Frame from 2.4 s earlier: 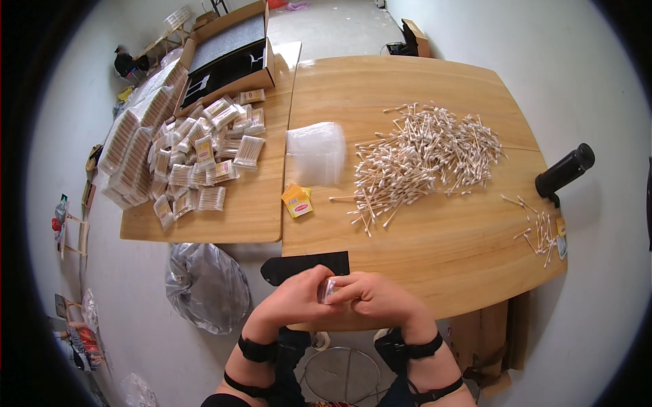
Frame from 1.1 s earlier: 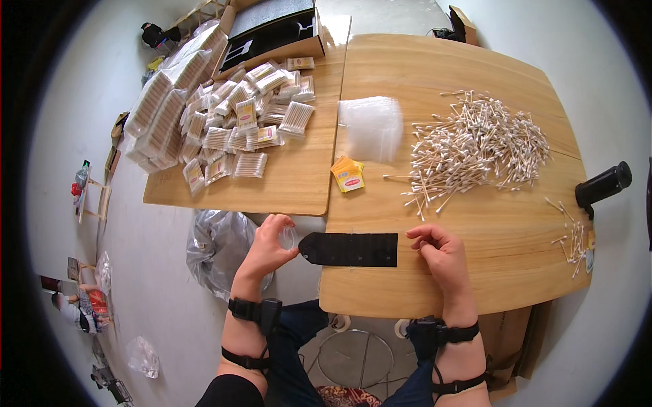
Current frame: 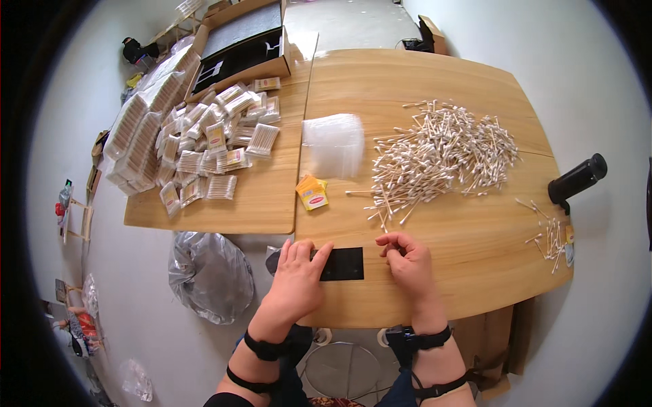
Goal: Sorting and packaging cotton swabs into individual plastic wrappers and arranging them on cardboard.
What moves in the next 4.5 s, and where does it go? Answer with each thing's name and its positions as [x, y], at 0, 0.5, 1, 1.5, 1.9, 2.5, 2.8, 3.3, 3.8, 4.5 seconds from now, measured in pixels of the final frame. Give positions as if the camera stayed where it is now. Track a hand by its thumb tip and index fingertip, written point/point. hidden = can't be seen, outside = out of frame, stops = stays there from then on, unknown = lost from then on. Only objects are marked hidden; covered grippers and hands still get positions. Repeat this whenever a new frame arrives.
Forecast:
small clear plastic bag: [274, 258] [295, 264] stops
bunch of cotton swabs: hidden [389, 208] [395, 235] [402, 239] [401, 240] [394, 249] [388, 254] [383, 267] stops
left hand: [312, 281]/[328, 246] [355, 248]/[363, 227] [373, 247]/[373, 222] [381, 252]/[382, 245] [372, 245]/[375, 237] [376, 249]/[378, 239] [369, 248]/[372, 239] [376, 259]/[379, 253] [372, 255]/[367, 253] [373, 253]/[373, 241]
right hand: [386, 250]/[376, 241] [392, 235]/[389, 217] [408, 242]/[407, 227] [418, 242]/[420, 236] [418, 250]/[419, 246] [411, 252]/[414, 250] [411, 255]/[414, 250] [395, 260]/[401, 256] [399, 249]/[405, 247] [402, 249]/[401, 247]

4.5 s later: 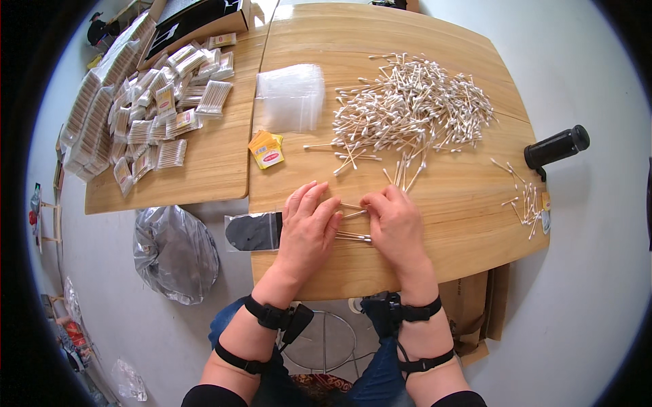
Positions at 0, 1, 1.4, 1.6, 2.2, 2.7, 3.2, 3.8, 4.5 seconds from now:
bunch of cotton swabs: [351, 234] [360, 231] [365, 232] [364, 232] [357, 231] [356, 230] [352, 230] [358, 229] [360, 231]
left hand: [335, 214]/[336, 201] [348, 223]/[347, 200] [358, 224]/[348, 218] [358, 224]/[347, 219] [348, 226]/[344, 214] [343, 227]/[343, 221] [340, 226]/[344, 219] [345, 224]/[346, 205] [348, 224]/[340, 210]
right hand: [369, 209]/[367, 207] [368, 214]/[371, 212] [387, 198]/[390, 192] [386, 199]/[390, 198] [382, 200]/[390, 194] [366, 207]/[375, 203] [363, 212]/[366, 211] [384, 202]/[384, 192] [379, 202]/[376, 193]

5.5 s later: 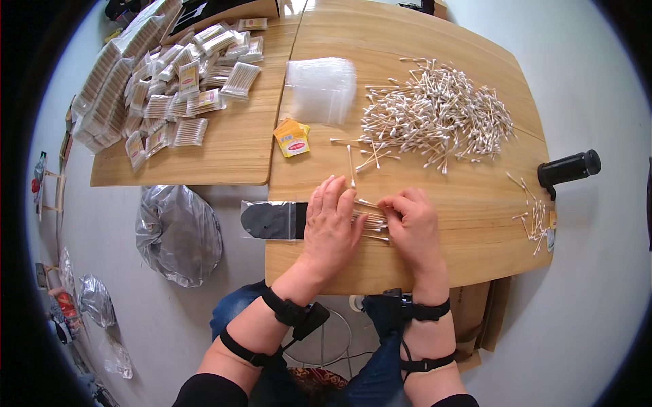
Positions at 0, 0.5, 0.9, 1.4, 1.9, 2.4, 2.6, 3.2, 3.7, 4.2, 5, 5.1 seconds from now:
left hand: [361, 216]/[354, 191] [360, 212]/[354, 187] [357, 201]/[355, 175] [352, 216]/[369, 207] [349, 212]/[364, 200] [346, 206]/[360, 188] [346, 209]/[359, 199] [341, 198]/[351, 178] [332, 196]/[349, 175] [363, 224]/[361, 190] unknown
right hand: [390, 208]/[384, 206] [391, 211]/[381, 207] [384, 214]/[376, 211] [388, 197]/[388, 183] [393, 199]/[396, 196] [392, 202]/[386, 194] [401, 191]/[392, 173] [388, 209]/[389, 186] [401, 206]/[395, 183] [393, 227]/[389, 241] [395, 223]/[390, 235] [394, 224]/[390, 235]

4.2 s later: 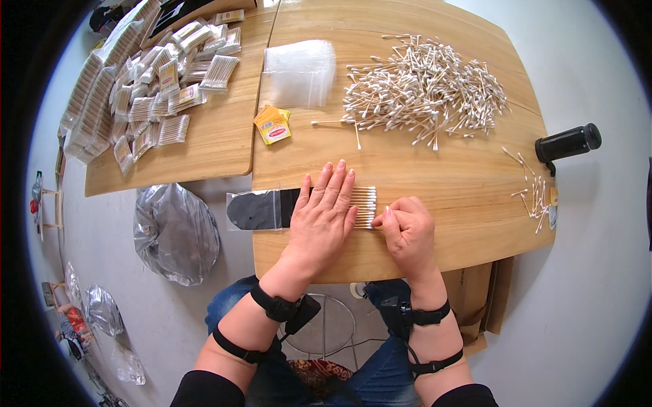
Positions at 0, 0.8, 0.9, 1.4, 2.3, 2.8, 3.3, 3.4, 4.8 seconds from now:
bunch of cotton swabs: [358, 208] [360, 209] [360, 209] [365, 209] [357, 210] [359, 210] [359, 210] [359, 210] [373, 213]
right hand: [384, 209]/[381, 224] [386, 205]/[381, 218] [385, 206]/[382, 218] [376, 212]/[379, 211] [394, 213]/[383, 208] [391, 212]/[379, 206] [391, 210]/[378, 201] [391, 210]/[378, 200] [388, 217]/[384, 188]

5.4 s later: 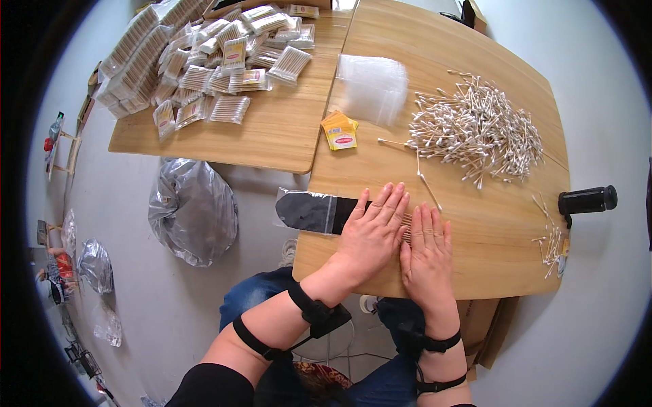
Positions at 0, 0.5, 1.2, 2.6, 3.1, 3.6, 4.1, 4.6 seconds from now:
small clear plastic bag: [306, 212] [293, 208] [299, 209] [317, 211] [317, 212] [318, 213] [313, 211] [304, 210]
bunch of cotton swabs: [406, 229] [390, 223] [352, 218] [325, 212] [323, 212] [323, 213] [321, 212] hidden
single cotton swab: [430, 191] [430, 191] [430, 191] [430, 191] [430, 191] [430, 191] [430, 188] [411, 201]
left hand: [402, 229]/[405, 195] [353, 212]/[347, 191] [329, 218]/[325, 206] [304, 180]/[299, 184] [304, 183]/[298, 184] [310, 190]/[302, 185] [302, 182]/[297, 182] [341, 187]/[335, 176]
right hand: [403, 246]/[416, 210] [397, 241]/[410, 206] [363, 234]/[369, 196] [316, 241]/[354, 191] [343, 224]/[362, 183] [341, 221]/[344, 219] [424, 194]/[432, 189] [424, 170]/[432, 144]

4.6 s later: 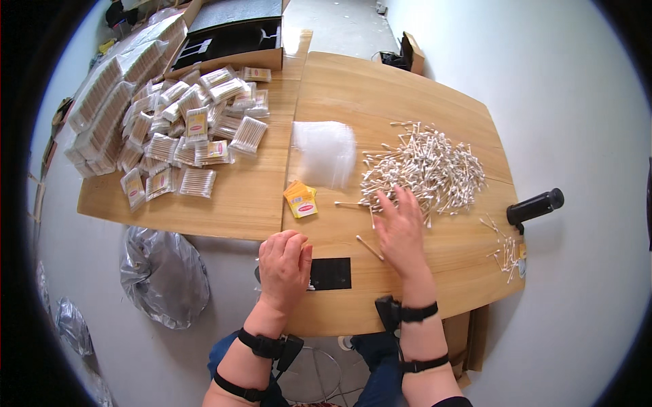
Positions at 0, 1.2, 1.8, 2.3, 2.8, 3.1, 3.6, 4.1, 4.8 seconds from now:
bunch of cotton swabs: hidden [367, 267] [370, 278] [376, 283] stops
left hand: [308, 248]/[302, 239] [347, 259]/[357, 238] [358, 270]/[364, 258] [366, 277]/[365, 272] [359, 266]/[359, 261] [357, 269]/[358, 263] [360, 272]/[360, 265] [363, 273]/[359, 270] [366, 273]/[364, 257]
right hand: [377, 219]/[382, 196] [382, 266]/[387, 262] [402, 270]/[406, 268] [415, 257]/[411, 248] [399, 266]/[395, 259] [393, 271]/[390, 267] [386, 269]/[388, 265] [392, 260]/[401, 261] [386, 269]/[388, 265]

